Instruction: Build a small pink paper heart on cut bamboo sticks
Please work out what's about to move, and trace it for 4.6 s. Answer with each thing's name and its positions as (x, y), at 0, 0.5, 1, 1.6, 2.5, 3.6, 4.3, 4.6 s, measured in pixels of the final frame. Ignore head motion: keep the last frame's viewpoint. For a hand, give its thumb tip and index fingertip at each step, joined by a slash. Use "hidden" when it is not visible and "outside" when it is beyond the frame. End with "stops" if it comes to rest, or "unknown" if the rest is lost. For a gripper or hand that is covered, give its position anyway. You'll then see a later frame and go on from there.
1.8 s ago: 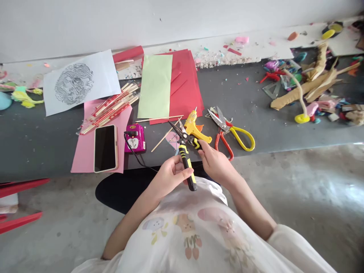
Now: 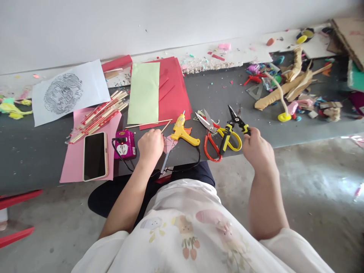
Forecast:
tiny cut bamboo piece: hidden hidden hidden (163, 150) (159, 163) stops
left hand: (160, 135)/(160, 137) (161, 133)/(160, 137) (160, 135)/(160, 137) (165, 150)/(164, 155) (160, 163)/(160, 166) (161, 162)/(161, 166) (160, 160)/(160, 165) (163, 162)/(161, 166)

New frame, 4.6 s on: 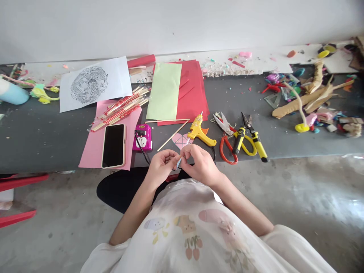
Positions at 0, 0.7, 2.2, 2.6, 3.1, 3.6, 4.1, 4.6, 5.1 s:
tiny cut bamboo piece: (180, 155) (182, 154) (166, 156) (157, 158) (148, 162) (149, 163) (148, 168) (158, 166) (164, 160)
left hand: (184, 155)/(179, 160) (181, 155)/(179, 153) (166, 158)/(166, 157) (158, 161)/(160, 159) (149, 161)/(151, 163) (148, 164)/(150, 166) (147, 168)/(148, 171) (160, 166)/(159, 169) (166, 159)/(164, 163)
right hand: (187, 158)/(188, 161) (185, 158)/(196, 152) (167, 158)/(169, 152) (161, 162)/(159, 155) (152, 164)/(147, 162) (153, 165)/(151, 160) (151, 168)/(151, 163) (161, 167)/(161, 162) (167, 160)/(168, 155)

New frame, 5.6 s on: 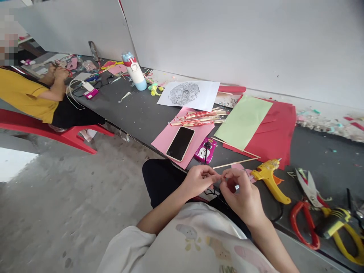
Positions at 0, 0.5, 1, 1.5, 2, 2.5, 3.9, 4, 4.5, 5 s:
tiny cut bamboo piece: (221, 177) (222, 182) (225, 183) (228, 182) (221, 181) (217, 180) hidden hidden hidden hidden
left hand: (227, 176)/(218, 180) (225, 182)/(217, 184) (228, 185)/(221, 186) (235, 181)/(223, 185) (224, 178)/(218, 183) (223, 178)/(214, 183) (226, 189)/(217, 197) (232, 193)/(222, 200) (270, 214)/(254, 217) (287, 225)/(271, 225)
right hand: (224, 180)/(225, 178) (224, 185)/(227, 183) (226, 185)/(232, 182) (230, 185)/(233, 180) (222, 183)/(224, 178) (220, 182)/(219, 178) (227, 192)/(227, 185) (231, 195)/(232, 188) (265, 214)/(268, 207) (275, 222)/(282, 218)

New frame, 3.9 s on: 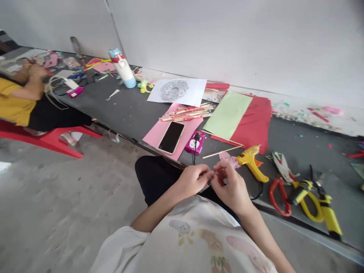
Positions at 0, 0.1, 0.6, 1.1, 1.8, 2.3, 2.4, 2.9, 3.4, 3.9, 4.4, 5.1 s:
tiny cut bamboo piece: hidden hidden hidden hidden (259, 187) (262, 186) (261, 185) (250, 178) (246, 175) (247, 177) stops
left hand: (215, 173)/(207, 181) (219, 175)/(212, 183) (251, 189)/(239, 195) (265, 196)/(253, 200) (255, 187)/(253, 189) (255, 186)/(257, 187) (254, 185)/(255, 186) (248, 179)/(248, 177) (241, 176)/(240, 174) (241, 176)/(243, 176) (238, 179)/(242, 179) (242, 180)/(242, 178)
right hand: (215, 176)/(215, 170) (220, 178)/(219, 172) (248, 192)/(250, 185) (257, 197)/(262, 192) (258, 191)/(271, 188) (261, 191)/(280, 190) (260, 190)/(278, 189) (260, 180)/(270, 181) (252, 177)/(260, 177) (256, 176)/(261, 176) (251, 181)/(268, 178) (251, 181)/(271, 181)

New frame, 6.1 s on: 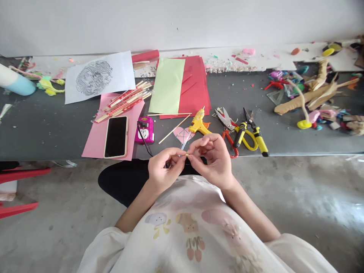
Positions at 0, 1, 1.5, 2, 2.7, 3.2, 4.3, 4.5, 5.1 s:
yellow hot glue gun: (198, 123) (198, 123) (198, 123) (198, 123) (198, 123) (198, 124) (206, 117) (208, 119) (202, 128)
left hand: (185, 157)/(184, 155) (177, 153)/(176, 155) (177, 143)/(177, 143) (176, 141)/(176, 142) (175, 143)/(174, 143) (170, 145)/(172, 145) (172, 142)/(173, 144) (171, 142)/(174, 143) (168, 148)/(170, 150)
right hand: (189, 157)/(202, 147) (196, 155)/(200, 158) (196, 156)/(201, 162) (195, 155)/(199, 161) (204, 138)/(206, 139) (202, 134)/(207, 126) (205, 128)/(208, 120) (206, 130)/(206, 122) (195, 139)/(199, 134)

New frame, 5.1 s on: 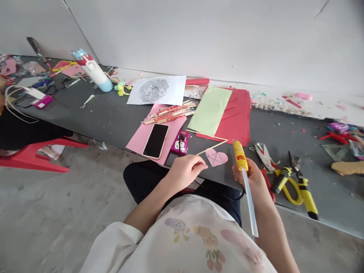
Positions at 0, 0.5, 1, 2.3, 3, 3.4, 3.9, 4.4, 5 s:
yellow hot glue gun: (241, 158) (224, 155) (215, 154) (250, 156) (246, 159) (239, 158) (235, 153) (229, 145) (231, 143)
left hand: (205, 165)/(205, 168) (180, 164)/(186, 163) (152, 149)/(154, 146) (178, 138)/(181, 138) (213, 159)/(208, 149) (212, 157)/(210, 150) (215, 156)/(212, 156) (218, 154)/(213, 156) (219, 157)/(211, 157)
right hand: (231, 166)/(234, 161) (213, 167)/(219, 160) (207, 166)/(212, 159) (232, 162)/(241, 159) (237, 170)/(242, 162) (234, 169)/(237, 160) (231, 163)/(233, 154) (228, 156)/(232, 147) (227, 153)/(231, 145)

